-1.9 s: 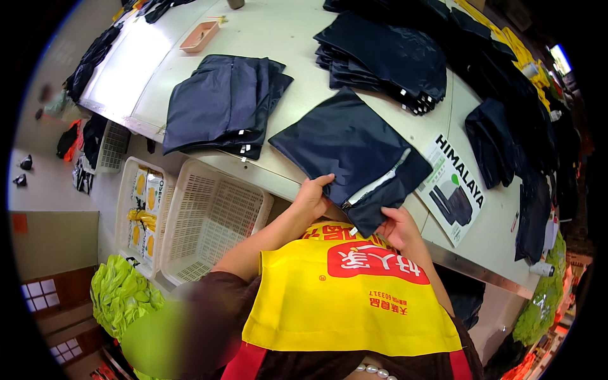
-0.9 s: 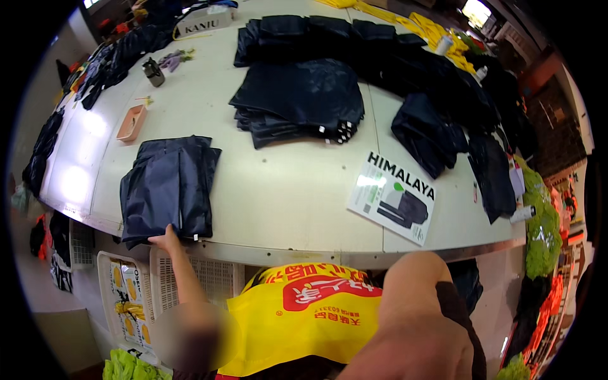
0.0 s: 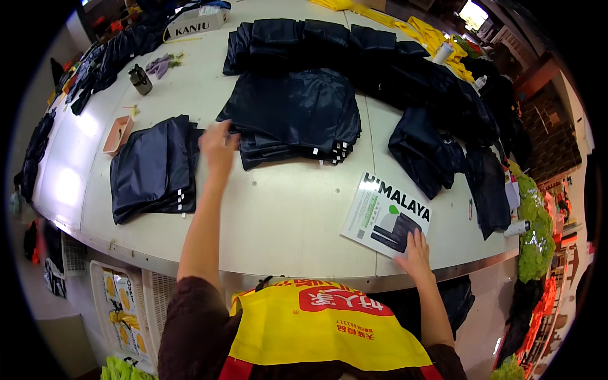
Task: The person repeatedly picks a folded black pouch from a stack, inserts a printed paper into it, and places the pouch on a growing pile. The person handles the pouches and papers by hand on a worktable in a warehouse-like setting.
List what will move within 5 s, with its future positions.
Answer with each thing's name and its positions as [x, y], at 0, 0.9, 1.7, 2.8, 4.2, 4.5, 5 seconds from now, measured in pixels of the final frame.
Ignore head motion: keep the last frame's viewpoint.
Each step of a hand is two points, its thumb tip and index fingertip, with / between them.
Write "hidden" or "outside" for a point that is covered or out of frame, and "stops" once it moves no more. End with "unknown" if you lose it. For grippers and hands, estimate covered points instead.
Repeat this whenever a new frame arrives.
black zip pouch: [290, 106] [267, 218] [254, 217] [259, 223] [266, 221] [270, 232] [152, 171]
printed HIMALAYA paper sheet: [388, 215] [387, 215] [351, 236] [323, 244] hidden hidden hidden
printed HIMALAYA paper sheet: hidden hidden [381, 238] [381, 238] [381, 238] [381, 238] [386, 219]
left hand: [232, 141]/[225, 127] [270, 268]/[271, 259] [275, 225]/[272, 224] [293, 247]/[290, 243] [279, 247]/[276, 241] [244, 264]/[258, 266] [134, 201]/[133, 193]
right hand: [396, 255]/[409, 232] [406, 254]/[403, 246] [391, 231]/[386, 220] [337, 256]/[336, 257] [317, 239]/[331, 223] [311, 259]/[308, 249] [382, 251]/[391, 229]

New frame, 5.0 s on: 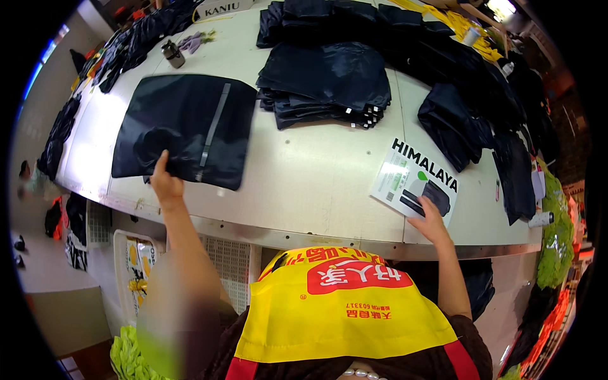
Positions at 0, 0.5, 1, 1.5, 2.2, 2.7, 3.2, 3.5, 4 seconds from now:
black zip pouch: [323, 74] [323, 74] [323, 71] [308, 176] [296, 167] [294, 177] [292, 179] [290, 179] [290, 190]
printed HIMALAYA paper sheet: [416, 183] [420, 186] [417, 183] [417, 185] [387, 202] [369, 218] [350, 217] [349, 217] [328, 196]
left hand: [168, 153]/[167, 146] [235, 124]/[226, 115] [332, 110]/[333, 110] [325, 231]/[323, 218] [321, 184]/[316, 185] [324, 208]/[320, 205] [321, 211]/[317, 210] [321, 211]/[317, 210] [318, 207]/[316, 204]
right hand: [411, 220]/[420, 198] [428, 234]/[431, 219] [429, 231]/[430, 230] [434, 223]/[433, 215] [428, 200]/[424, 192] [394, 190]/[389, 189] [363, 178]/[359, 176] [379, 213]/[372, 212] [336, 189]/[332, 192]

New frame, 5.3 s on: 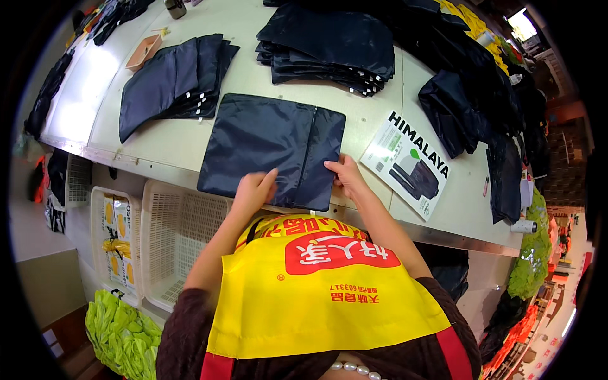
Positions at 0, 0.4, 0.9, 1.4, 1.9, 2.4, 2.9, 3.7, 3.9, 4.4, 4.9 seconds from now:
black zip pouch: [274, 150] [302, 157] [144, 68] [166, 82] stops
black zip pouch: [328, 38] [328, 38] [328, 38] [328, 38] [329, 32] [302, 124] [284, 121] [285, 122] [284, 122] [286, 123] [279, 136]
printed HIMALAYA paper sheet: [408, 164] [408, 164] [409, 158] [407, 166] [407, 165] [408, 161] [384, 141] [352, 169] [347, 172] [336, 170] [322, 144]
left hand: [275, 174]/[272, 187] [268, 173]/[281, 171] [145, 98]/[143, 97] [278, 62]/[274, 53] [352, 60]/[349, 60] [302, 179]/[301, 170] [321, 145]/[317, 139] [311, 150]/[307, 149] [313, 150]/[309, 148] [316, 156]/[313, 153] [309, 142]/[310, 138]
right hand: [328, 159]/[333, 157] [345, 167]/[337, 176] [405, 200]/[420, 176] [418, 221]/[423, 196] [420, 217]/[419, 207] [427, 207]/[424, 196] [430, 173]/[426, 166] [384, 154]/[377, 148] [374, 155]/[368, 147] [355, 174]/[351, 174] [336, 133]/[326, 132]

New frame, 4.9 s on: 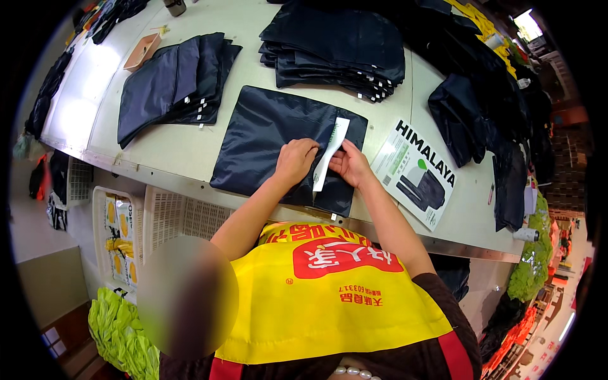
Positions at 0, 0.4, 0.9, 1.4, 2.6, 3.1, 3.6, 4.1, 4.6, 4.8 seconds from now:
black zip pouch: [285, 144] [288, 146] [291, 145] [290, 144] [293, 165] [143, 68] [167, 83] stops
black zip pouch: [333, 38] [333, 38] [333, 38] [333, 38] [333, 38] [333, 38] [333, 38] [336, 38] [296, 138] [291, 141]
printed HIMALAYA paper sheet: [330, 154] [334, 152] [336, 155] [341, 150] hidden hidden hidden hidden hidden hidden
left hand: [316, 151]/[317, 146] [328, 152]/[332, 137] [335, 162]/[338, 141] [333, 164]/[334, 143] [264, 192]/[267, 172] [128, 92]/[129, 81] [263, 65]/[260, 56] [343, 63]/[341, 64] [304, 199]/[302, 191] [313, 184]/[305, 172]
right hand: [344, 141]/[333, 139] [338, 147]/[343, 148] [340, 152]/[351, 149] [365, 139]/[368, 138] [373, 141]/[366, 144] [410, 203]/[422, 185] [424, 226]/[428, 210] [423, 224]/[425, 221] stops

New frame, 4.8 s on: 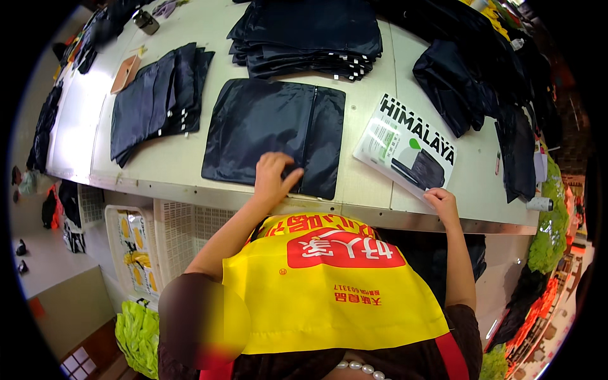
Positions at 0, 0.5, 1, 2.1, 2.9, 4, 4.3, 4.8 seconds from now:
black zip pouch: [274, 135] [273, 134] [268, 135] [269, 135] [277, 146] [246, 159] [120, 108] [152, 100]
printed HIMALAYA paper sheet: [407, 149] [433, 117] [371, 157] [342, 165] [317, 151] hidden hidden hidden
left hand: [299, 174]/[290, 164] [290, 142]/[288, 141] [292, 145]/[290, 144] [301, 160]/[299, 158] [317, 161]/[314, 138] [225, 163]/[222, 150] [110, 122]/[110, 112] [173, 96]/[157, 99]
right hand: [427, 197]/[428, 195] [469, 170]/[468, 163] [416, 161]/[413, 159] [366, 167]/[365, 169] [337, 134]/[342, 137] [346, 178]/[335, 169] [413, 192]/[422, 163] [432, 199]/[431, 194]

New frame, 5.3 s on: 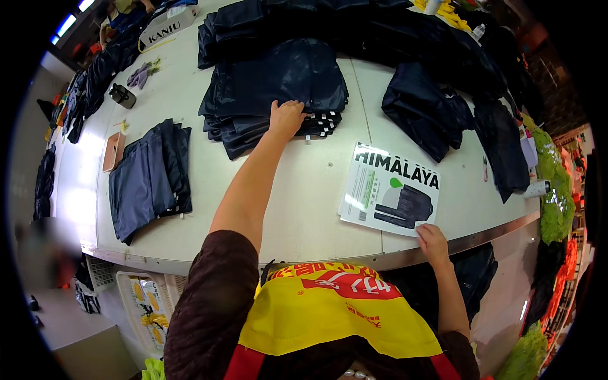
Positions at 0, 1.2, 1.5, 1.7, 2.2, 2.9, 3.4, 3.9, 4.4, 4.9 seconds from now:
black zip pouch: [274, 81] [259, 202] [267, 203] [262, 200] [258, 199] [260, 210] [258, 203] [263, 209] [253, 218] [134, 175]
printed HIMALAYA paper sheet: [391, 190] [363, 195] [369, 226] [351, 231] [336, 227] [296, 213] [300, 197] hidden hidden hidden
left hand: [303, 115]/[301, 104] [294, 225]/[288, 221] [291, 219]/[288, 218] [294, 223]/[291, 221] [293, 225]/[289, 223] [284, 215]/[281, 207] [307, 219]/[295, 197] [269, 240]/[268, 241] [241, 250]/[236, 237] [137, 208]/[134, 205]
right hand: [421, 237]/[420, 229] [421, 208]/[415, 201] [418, 219]/[411, 214] [390, 209]/[384, 206] [369, 209]/[365, 206] [301, 205]/[300, 201] [328, 182]/[330, 187] [316, 212]/[331, 189] [341, 234]/[337, 220] [419, 235]/[426, 204]

